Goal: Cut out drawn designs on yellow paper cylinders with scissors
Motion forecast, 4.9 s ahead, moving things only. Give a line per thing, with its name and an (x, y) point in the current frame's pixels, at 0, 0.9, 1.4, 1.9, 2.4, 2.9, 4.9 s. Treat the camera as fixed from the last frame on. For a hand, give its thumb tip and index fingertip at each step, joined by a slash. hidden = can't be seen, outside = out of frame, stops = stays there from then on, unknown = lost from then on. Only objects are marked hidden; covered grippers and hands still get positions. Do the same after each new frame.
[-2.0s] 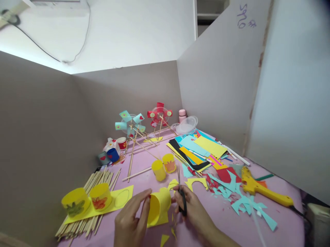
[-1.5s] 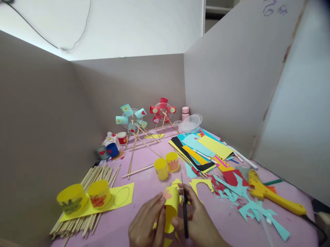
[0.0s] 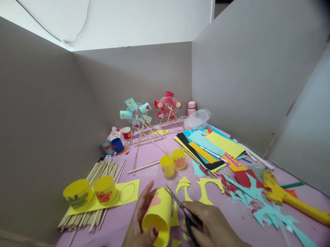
yellow paper cylinder with pink flower: (158, 216) (156, 217) (160, 220) (168, 223) (181, 208) (173, 209) (159, 216)
black-handled scissors: (185, 212) (186, 210) (186, 214) (189, 210) (200, 197) (194, 206) (190, 209)
left hand: (154, 226)/(151, 184) (153, 222)/(152, 184) (159, 229)/(157, 188) (167, 235)/(163, 190) (170, 244)/(159, 187) (164, 226)/(157, 187) (147, 217)/(154, 186)
right hand: (187, 226)/(189, 227) (186, 225)/(184, 220) (186, 227)/(189, 230) (184, 243)/(178, 196) (190, 208)/(189, 185) (185, 219)/(184, 194) (184, 220)/(183, 214)

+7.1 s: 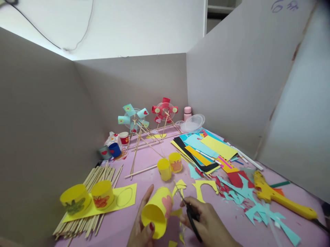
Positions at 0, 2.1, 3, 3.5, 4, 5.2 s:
yellow paper cylinder with pink flower: hidden (160, 212) (160, 216) (160, 215) (173, 220) hidden
right hand: (180, 219)/(180, 212) (183, 218)/(177, 202) (182, 227)/(180, 216) (182, 225)/(184, 222) (179, 244)/(176, 197) (180, 221)/(179, 213)

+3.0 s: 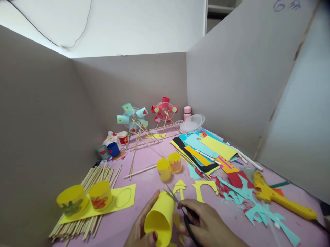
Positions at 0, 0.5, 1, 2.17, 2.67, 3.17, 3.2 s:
yellow paper cylinder with pink flower: (160, 218) (160, 217) (173, 222) hidden (159, 212) (164, 218) (163, 218)
right hand: (182, 228)/(180, 217) (182, 226)/(184, 224) (180, 246)/(176, 198) (180, 223)/(179, 214) (180, 218)/(181, 212) (183, 225)/(183, 220) (183, 225)/(184, 221)

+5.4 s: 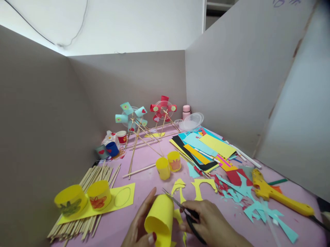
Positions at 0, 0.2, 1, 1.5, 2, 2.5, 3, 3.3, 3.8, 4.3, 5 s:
yellow paper cylinder with pink flower: hidden (160, 219) (154, 197) (164, 200) (164, 200) (164, 200) (164, 200) (164, 200) (151, 203) (172, 208) (171, 224)
black-handled scissors: (186, 211) (186, 212) (186, 205) (185, 209) (193, 195) (199, 181) (201, 181) (203, 178) (195, 200) (199, 196) (194, 210)
right hand: (181, 229)/(189, 226) (180, 225)/(183, 222) (186, 199)/(174, 209) (187, 224)/(176, 194) (196, 203)/(185, 184) (209, 189)/(199, 172) (212, 192)/(202, 173) (208, 194)/(203, 173) (185, 203)/(185, 194) (184, 206)/(188, 187) (186, 225)/(182, 199)

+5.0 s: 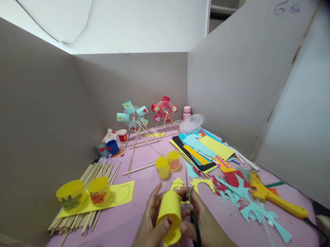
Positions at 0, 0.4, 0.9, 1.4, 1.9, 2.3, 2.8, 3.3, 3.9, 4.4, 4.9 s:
yellow paper cylinder with pink flower: (170, 216) (155, 207) (151, 207) (174, 211) (154, 205) (154, 204) (155, 203) (156, 204) (157, 207) (157, 208) (154, 207)
black-handled scissors: (191, 207) (182, 211) (187, 205) (198, 197) (182, 205) (181, 205) (181, 205) (184, 203) (183, 206) (182, 206) (184, 205)
left hand: (164, 215)/(159, 184) (147, 203)/(146, 182) (143, 202)/(144, 183) (162, 210)/(164, 188) (145, 202)/(147, 184) (144, 202)/(149, 184) (145, 202)/(149, 185) (147, 202)/(148, 184) (153, 206)/(151, 185) stops
right hand: (184, 221)/(180, 197) (172, 228)/(175, 219) (174, 212)/(177, 204) (183, 197)/(187, 191) (178, 223)/(176, 209) (177, 221)/(175, 211) (177, 219)/(175, 209) (179, 215)/(177, 207) (180, 220)/(180, 213) (179, 219)/(178, 214) (180, 215)/(177, 207)

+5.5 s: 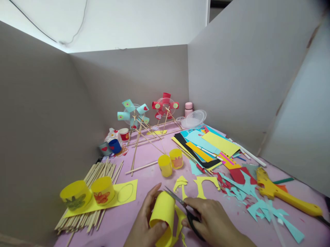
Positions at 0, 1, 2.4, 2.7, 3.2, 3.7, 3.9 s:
yellow paper cylinder with pink flower: (163, 217) (160, 219) (162, 222) (161, 222) (163, 222) (158, 212) (159, 213)
left hand: (164, 217)/(161, 186) (160, 223)/(157, 185) (157, 236)/(160, 188) (158, 232)/(160, 187) (159, 236)/(161, 188) (153, 208)/(150, 182) (155, 208)/(152, 183)
right hand: (185, 224)/(188, 220) (185, 225)/(186, 220) (185, 227)/(190, 226) (186, 221)/(185, 218) (186, 226)/(189, 227) (184, 223)/(181, 213) (185, 219)/(182, 210)

